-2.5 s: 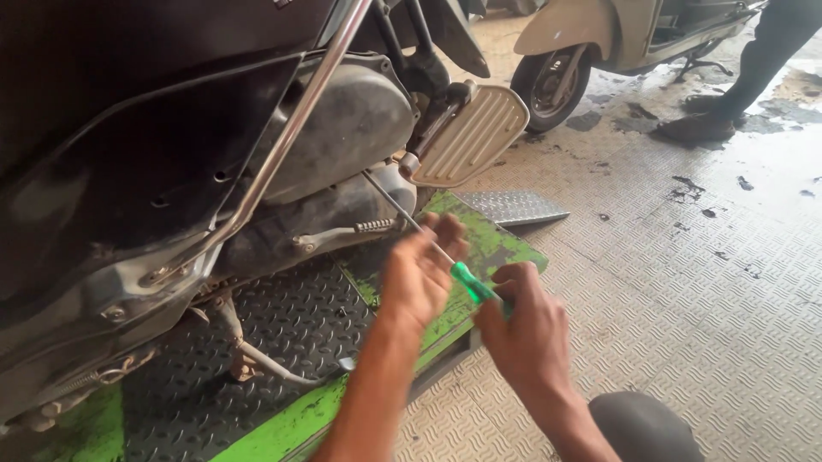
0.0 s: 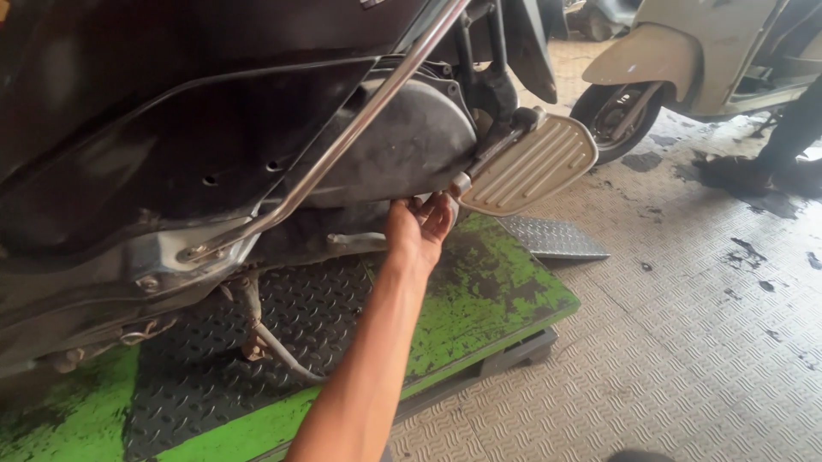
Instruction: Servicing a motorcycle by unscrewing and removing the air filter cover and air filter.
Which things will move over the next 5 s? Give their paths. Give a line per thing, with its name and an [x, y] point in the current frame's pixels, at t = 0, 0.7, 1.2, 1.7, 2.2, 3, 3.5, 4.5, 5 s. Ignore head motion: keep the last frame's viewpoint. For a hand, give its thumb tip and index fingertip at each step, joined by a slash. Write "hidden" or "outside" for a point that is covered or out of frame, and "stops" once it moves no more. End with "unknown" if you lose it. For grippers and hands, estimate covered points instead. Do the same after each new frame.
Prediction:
green-handled screwdriver: hidden hidden [514, 328] [520, 333] [521, 332] [507, 340] [520, 241] [519, 313] [493, 273]
dark grey air filter cover: [392, 144] [392, 144] [392, 144] [392, 144] [392, 144] [392, 144] [392, 144] [423, 123] [430, 118]
small metal screw: hidden hidden hidden [417, 211] [401, 214] [380, 318] hidden hidden hidden
left hand: [407, 189]/[420, 197] [401, 204]/[410, 208] [404, 206]/[409, 210] [400, 201]/[416, 201] [404, 217]/[412, 218] [385, 317]/[378, 312] [397, 234]/[393, 220] [423, 183]/[418, 187] [424, 181]/[423, 191]

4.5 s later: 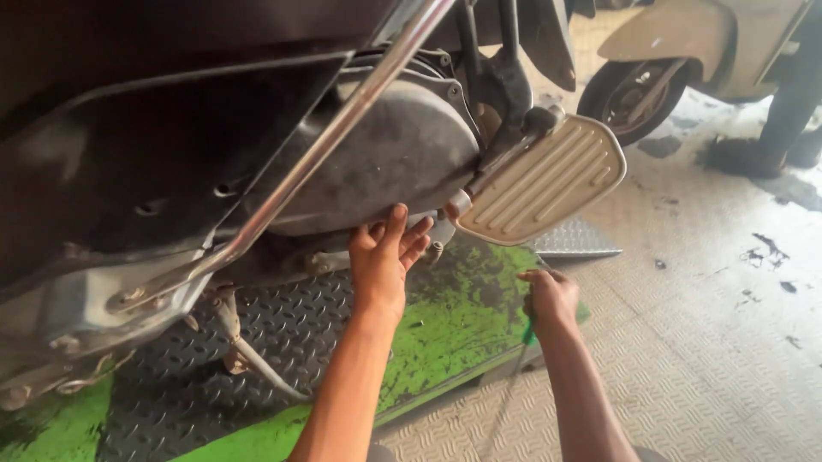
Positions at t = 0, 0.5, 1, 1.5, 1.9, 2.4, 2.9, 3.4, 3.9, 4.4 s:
green-handled screwdriver: [524, 349] [498, 289] [482, 281] stops
dark grey air filter cover: [379, 157] [390, 162] [394, 175] [392, 171] [380, 180] [373, 183] [366, 186] [362, 191] [389, 225] [393, 191]
metal kick-start lever: [344, 261] [344, 261] [344, 261] [344, 261] [344, 261] [383, 260] [384, 266] [384, 277] stops
left hand: [402, 211]/[399, 211] [405, 206]/[408, 212] [405, 212]/[403, 212] [377, 231]/[383, 225] [401, 236]/[396, 239] [451, 271]/[424, 276] [454, 263]/[459, 283] [454, 283]/[466, 291] [452, 302]/[460, 311] [442, 317]/[436, 326]
right hand: [538, 273]/[531, 270] [547, 278]/[545, 280] [533, 125]/[532, 98] [464, 122]/[452, 101] [454, 133]/[443, 96] [437, 132]/[431, 97] [427, 130]/[430, 102] [428, 133]/[435, 92] [422, 154]/[455, 126] [440, 128]/[466, 113]

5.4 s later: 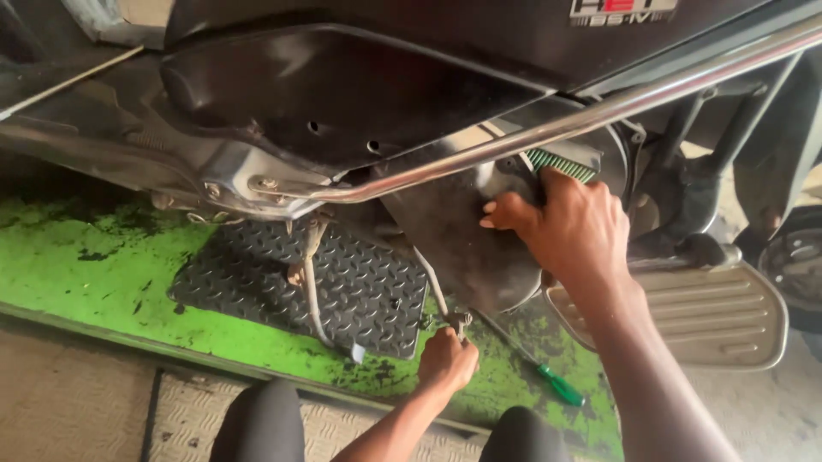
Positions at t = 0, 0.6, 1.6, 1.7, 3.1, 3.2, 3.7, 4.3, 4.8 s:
dark grey air filter cover: [462, 225] [453, 232] [419, 246] [425, 244] [379, 249] [377, 295] [325, 376] [236, 288] [183, 351]
metal kick-start lever: [437, 289] [459, 328] [483, 254] stops
left hand: [467, 346]/[464, 349] [464, 347]/[464, 358] [344, 318]/[347, 322] [359, 273]/[349, 263] [337, 236]/[332, 222] [341, 239]/[340, 241] [278, 329]/[292, 342] [190, 244]/[197, 268] [159, 299]/[175, 327]
right hand: [491, 202]/[540, 198] [448, 177]/[504, 169] [437, 249]/[470, 245] [451, 249]/[472, 244] [371, 293]/[409, 275] [340, 312]/[384, 291] [412, 412]/[412, 384] [434, 422]/[424, 405] [463, 425]/[444, 419]

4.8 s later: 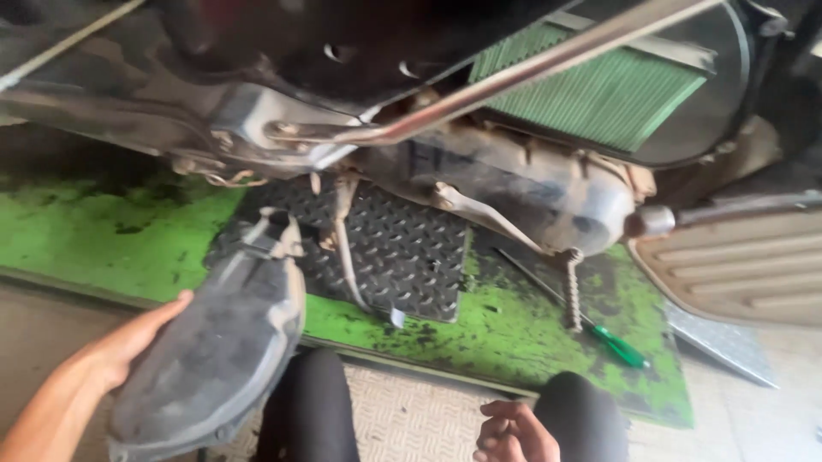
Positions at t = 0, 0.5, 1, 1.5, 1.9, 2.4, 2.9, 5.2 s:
dark grey air filter cover: [216, 349] [409, 296] [422, 290] [426, 281] [436, 290] [438, 276] [435, 294] hidden
green pleated air filter: [591, 90] [591, 90] [591, 90] [599, 115] [627, 104] [779, 301] outside outside
left hand: [186, 299]/[207, 325] [384, 256]/[388, 275] [420, 263]/[391, 249] [418, 274]/[391, 246] [425, 281]/[403, 253] [423, 281]/[404, 253] [424, 302]/[406, 277] unknown
right hand: [510, 423]/[488, 415] [492, 437]/[480, 414] [692, 136]/[788, 64] [653, 140]/[738, 63] [744, 65]/[759, 24] unknown

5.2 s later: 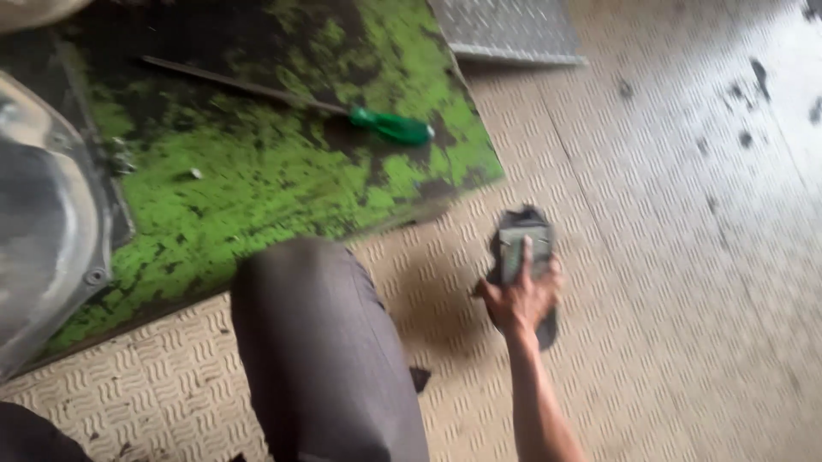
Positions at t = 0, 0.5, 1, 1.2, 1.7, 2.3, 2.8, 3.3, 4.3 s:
dark grey air filter cover: hidden hidden hidden [32, 216] outside outside outside [12, 197] outside
green pleated air filter: [524, 269] [530, 284] [548, 319] [560, 320] [558, 156] [516, 46] [496, 42] [474, 130] [428, 128]
right hand: [480, 287]/[524, 244] [508, 288]/[542, 264] [555, 282]/[543, 263] [605, 254]/[584, 229] [604, 186]/[580, 160] [514, 81]/[544, 62] [531, 47]/[535, 26] [508, 62]/[511, 20] [361, 204]/[372, 188]

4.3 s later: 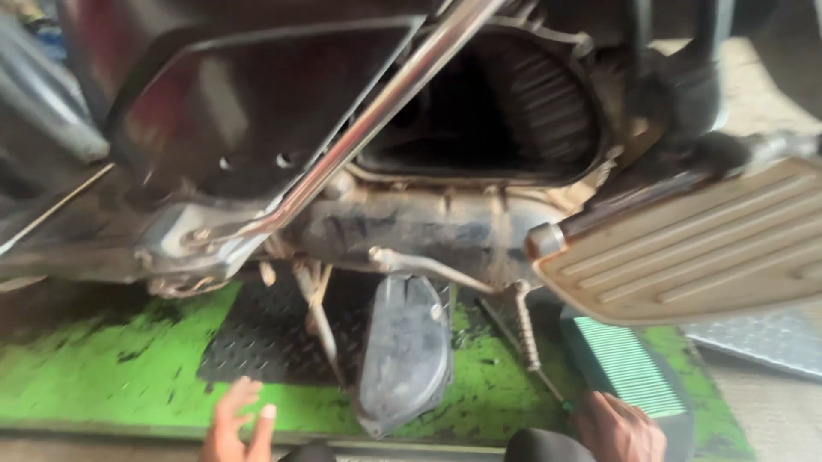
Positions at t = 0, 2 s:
green pleated air filter: [627, 372] [621, 392]
left hand: [275, 406]/[248, 376] [455, 232]/[455, 193]
right hand: [578, 416]/[587, 405] [566, 403]/[568, 400]

